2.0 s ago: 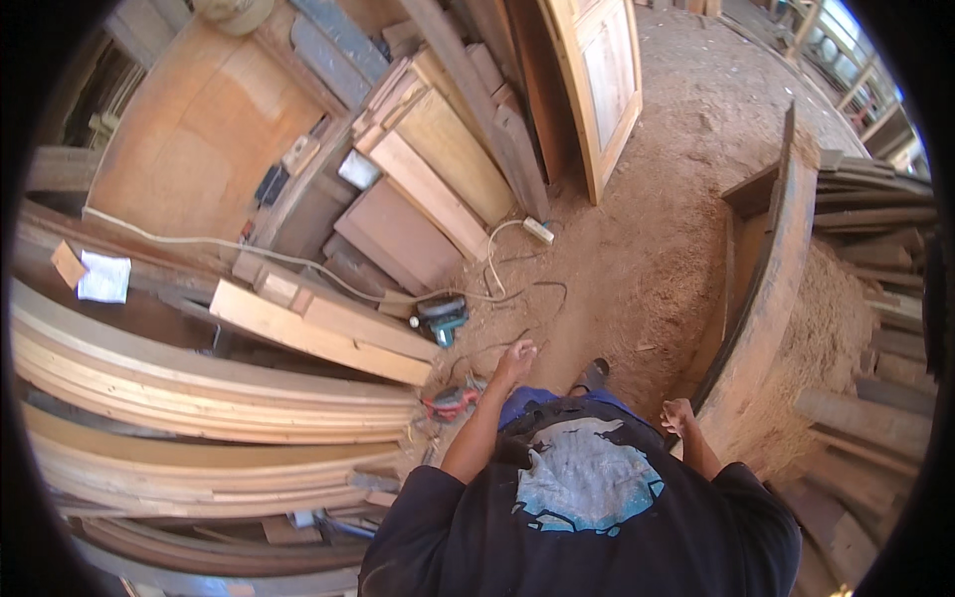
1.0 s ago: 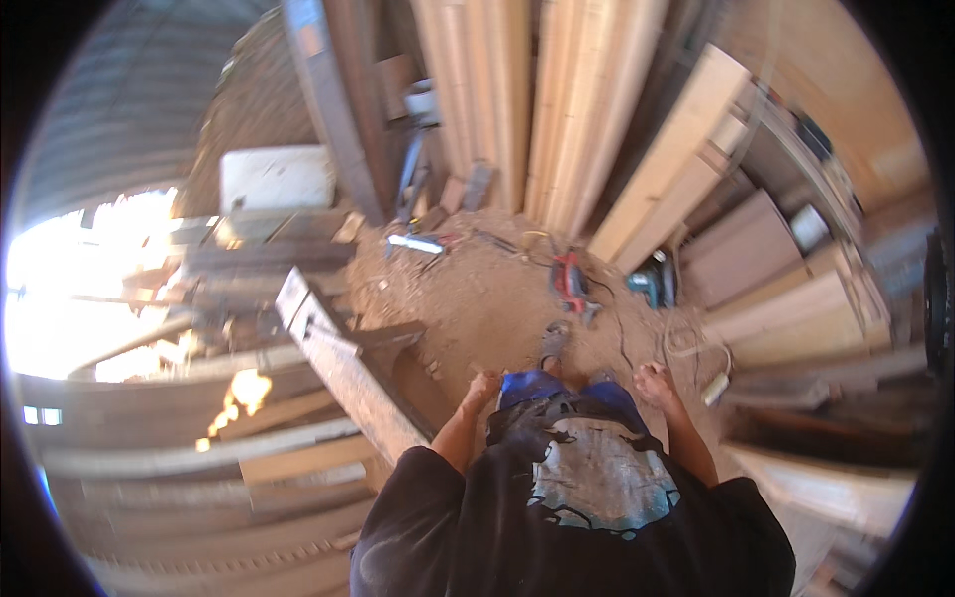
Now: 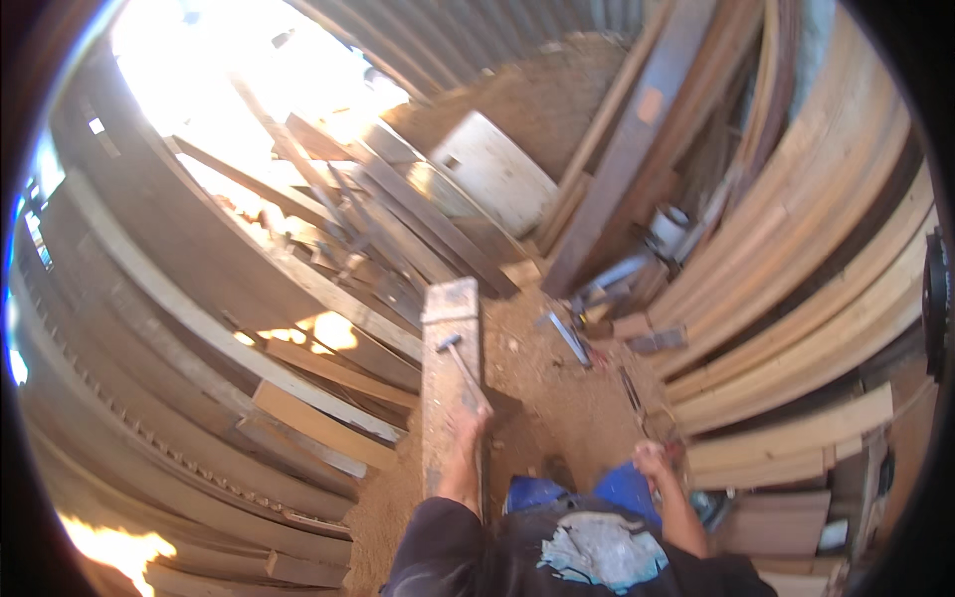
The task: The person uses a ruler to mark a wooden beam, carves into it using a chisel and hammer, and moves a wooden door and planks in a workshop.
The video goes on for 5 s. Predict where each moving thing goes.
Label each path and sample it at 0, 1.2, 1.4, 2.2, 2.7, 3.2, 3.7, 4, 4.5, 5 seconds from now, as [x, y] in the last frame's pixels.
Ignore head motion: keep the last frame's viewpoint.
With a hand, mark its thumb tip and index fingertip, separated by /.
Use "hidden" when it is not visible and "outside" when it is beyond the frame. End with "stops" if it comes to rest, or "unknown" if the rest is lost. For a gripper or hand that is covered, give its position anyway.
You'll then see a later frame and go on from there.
dark metal pincers: [631, 391] [624, 391] [610, 405] [616, 432] [662, 487] outside outside outside outside outside
left hand: [486, 408]/[463, 405] [435, 419]/[417, 420] [432, 424]/[409, 424] [516, 408]/[493, 383] [651, 476]/[656, 476] outside outside outside outside outside
right hand: [642, 448]/[639, 453] [622, 403]/[631, 397] [609, 411]/[615, 404] [608, 447]/[609, 455] [652, 508]/[641, 517] outside outside outside outside outside

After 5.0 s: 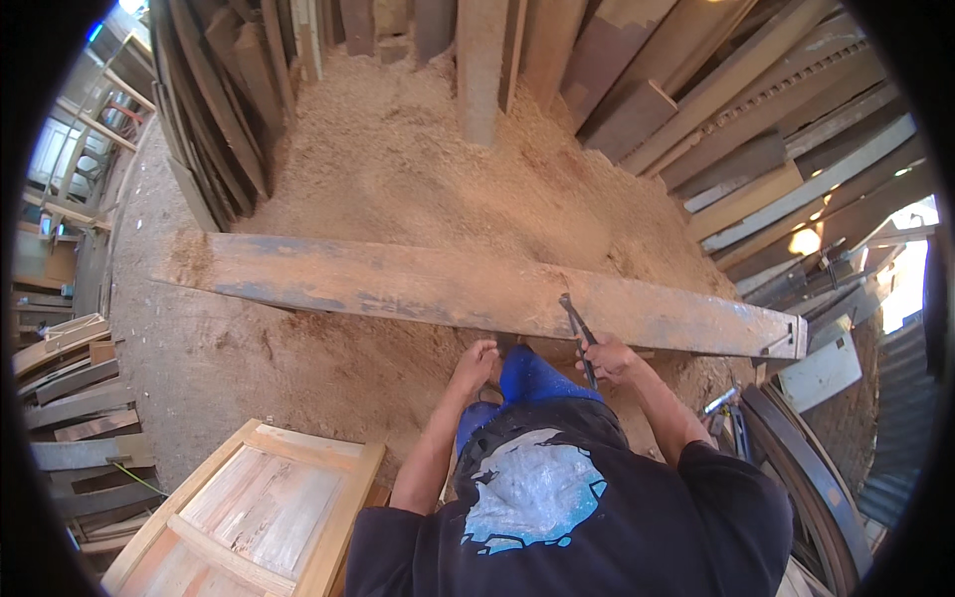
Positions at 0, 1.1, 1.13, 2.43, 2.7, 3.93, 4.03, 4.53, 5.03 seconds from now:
dark metal pincers: [580, 328] [586, 294] [587, 295] [597, 298] [593, 308] stops
left hand: [497, 353]/[496, 346] [596, 299]/[603, 318] [598, 300]/[603, 319] [564, 300]/[566, 307] [560, 307]/[556, 314] [579, 335]/[574, 329] [571, 331]/[569, 328] [499, 337]/[495, 338] [498, 336]/[492, 339]
right hand: [584, 354]/[580, 345] [610, 321]/[605, 312] [610, 323]/[605, 313] [616, 319]/[621, 323] [611, 327]/[610, 321] [625, 337]/[625, 325] [621, 336]/[622, 324] [598, 326]/[586, 313] [575, 316]/[576, 313]

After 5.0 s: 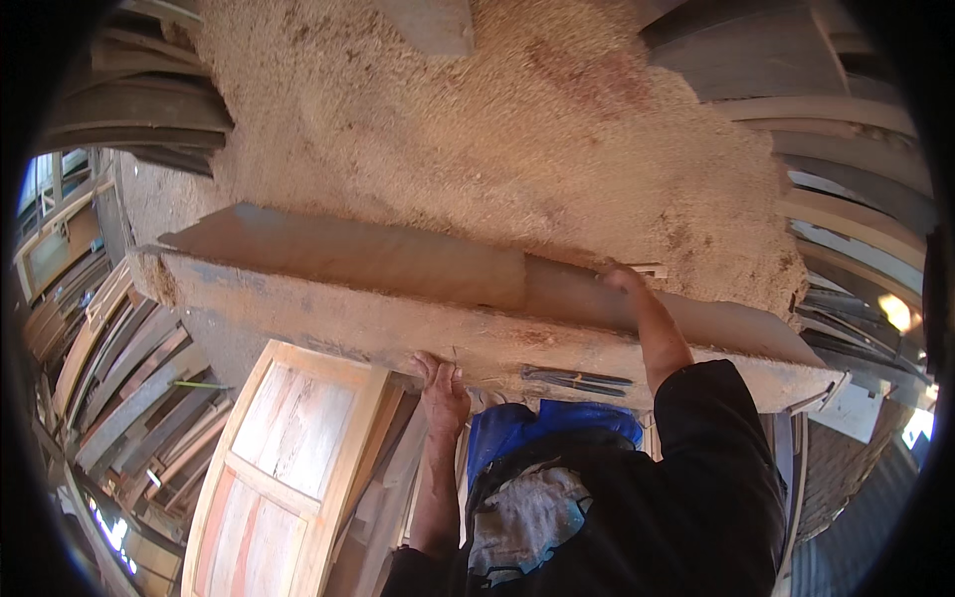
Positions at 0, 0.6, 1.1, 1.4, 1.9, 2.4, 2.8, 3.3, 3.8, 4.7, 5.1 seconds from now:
dark metal pincers: [575, 381] [575, 381] [575, 381] [575, 381] [575, 381] [575, 381] [575, 381] [575, 381] [575, 381] [561, 384] [607, 403]
short pale wooden stick: [636, 269] [520, 202] [350, 342] [353, 389] [170, 353] hidden hidden hidden hidden hidden hidden
left hand: [458, 368]/[453, 365] [484, 354]/[475, 337] [401, 391]/[401, 377] [384, 435]/[387, 437] [388, 398]/[390, 403] [301, 342]/[308, 341] [284, 334]/[288, 332] [300, 335]/[303, 329] [323, 335]/[322, 328] [510, 332]/[511, 325] [604, 344]/[603, 338]
right hand: [598, 275]/[603, 263] [559, 253]/[555, 255] [367, 350]/[372, 353] [363, 393]/[371, 382] [166, 331]/[171, 335] [205, 298]/[212, 287] [331, 332]/[345, 323] [337, 347]/[353, 340] [485, 380]/[512, 368] [557, 407]/[545, 406] [613, 434]/[608, 432]

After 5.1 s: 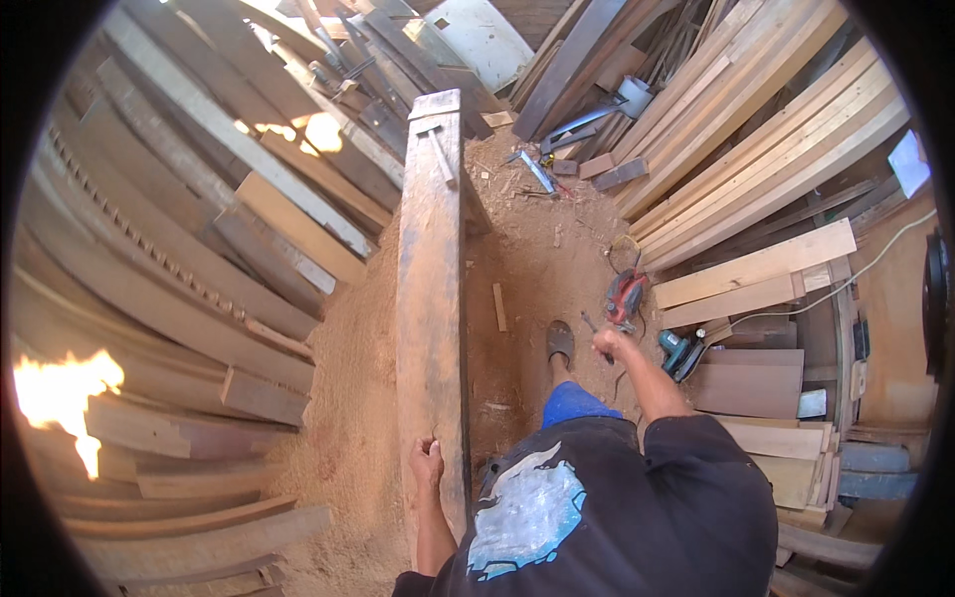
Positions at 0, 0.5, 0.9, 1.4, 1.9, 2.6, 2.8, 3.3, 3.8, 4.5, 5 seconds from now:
dark metal pincers: [597, 336] [602, 199] [578, 202] stops
wooden-handled hammer: [440, 154] [440, 154] [440, 154] [437, 153] [442, 189] [424, 227] [417, 230] [416, 211] [418, 227] [421, 239] [428, 253]
metal nail: hidden hidden [434, 315] [434, 315] [431, 282] stops
left hand: [435, 442]/[434, 442] [453, 353]/[451, 353] [432, 322]/[430, 321] [437, 317]/[434, 320] [433, 289]/[430, 291] [435, 288]/[433, 290] [440, 298]/[437, 298] [436, 290]/[434, 291] [432, 290]/[432, 290] [430, 292]/[427, 293] [445, 296]/[444, 298]
right hand: [592, 342]/[592, 349] [578, 199]/[582, 192] [499, 208]/[499, 196] [449, 188]/[459, 163] [470, 209]/[475, 211] [451, 232]/[457, 234] [450, 234]/[461, 232] [439, 224]/[449, 222] [447, 236]/[452, 233] [460, 240]/[463, 231] [479, 255]/[479, 242]

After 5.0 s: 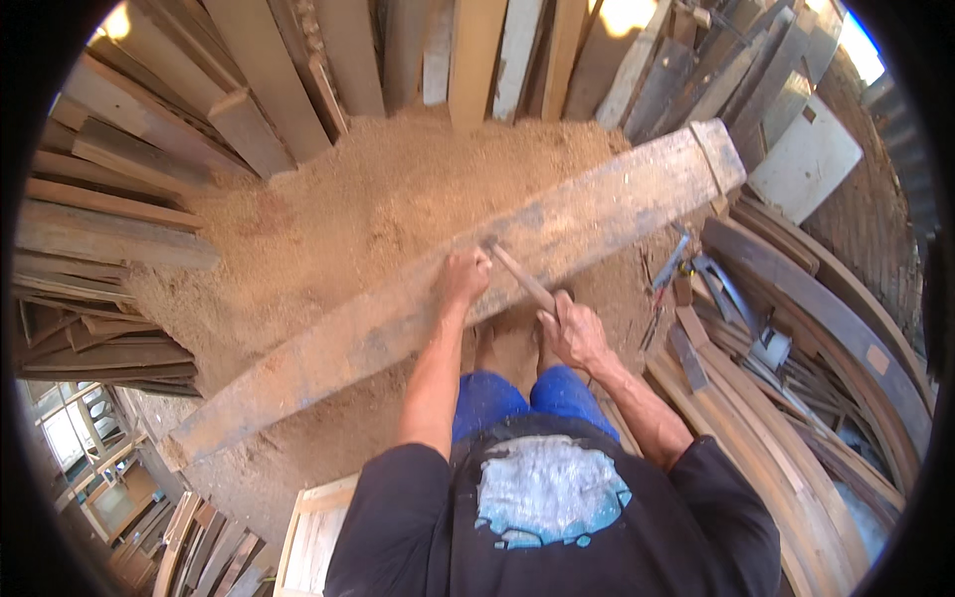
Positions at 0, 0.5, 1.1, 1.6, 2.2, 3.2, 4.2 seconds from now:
wooden-handled hammer: [521, 276] [552, 259] [531, 265] [563, 245] [561, 258] [534, 260] [536, 259]
left hand: [487, 277]/[485, 276] [489, 264]/[484, 259] [488, 259]/[485, 256] stops
right hand: [545, 332]/[561, 322] [565, 307]/[577, 301] [555, 304]/[568, 297] [569, 293]/[578, 291] [572, 305]/[580, 309] [557, 296]/[562, 281] [558, 300]/[561, 303]

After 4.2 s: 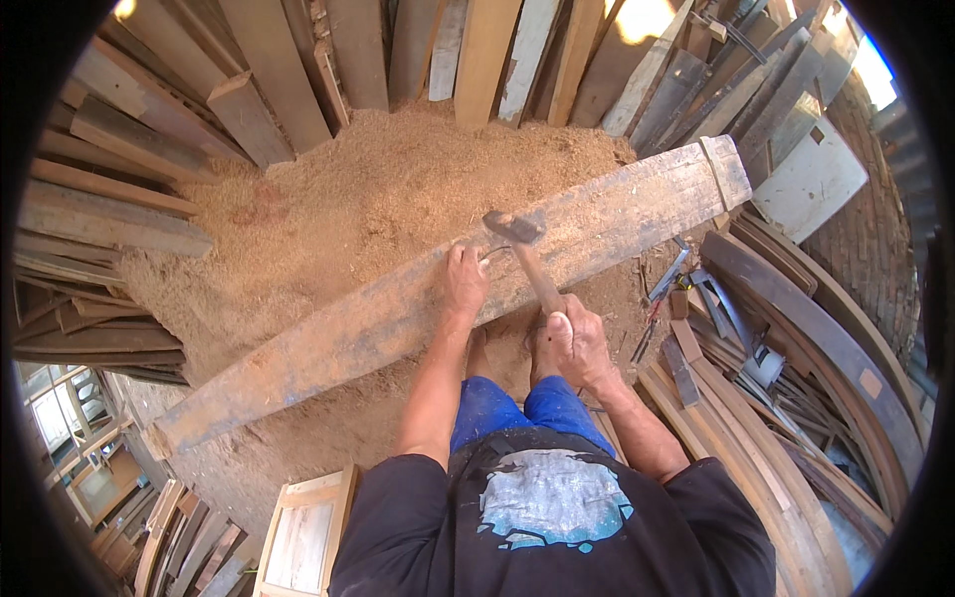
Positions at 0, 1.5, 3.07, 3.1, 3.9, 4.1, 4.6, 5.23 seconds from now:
right hand: [554, 313]/[557, 315] [549, 320]/[556, 318] [547, 302]/[553, 298] [548, 301]/[555, 300] [551, 297]/[556, 299] [548, 293]/[560, 301] [543, 307]/[554, 311] [558, 303]/[568, 309]

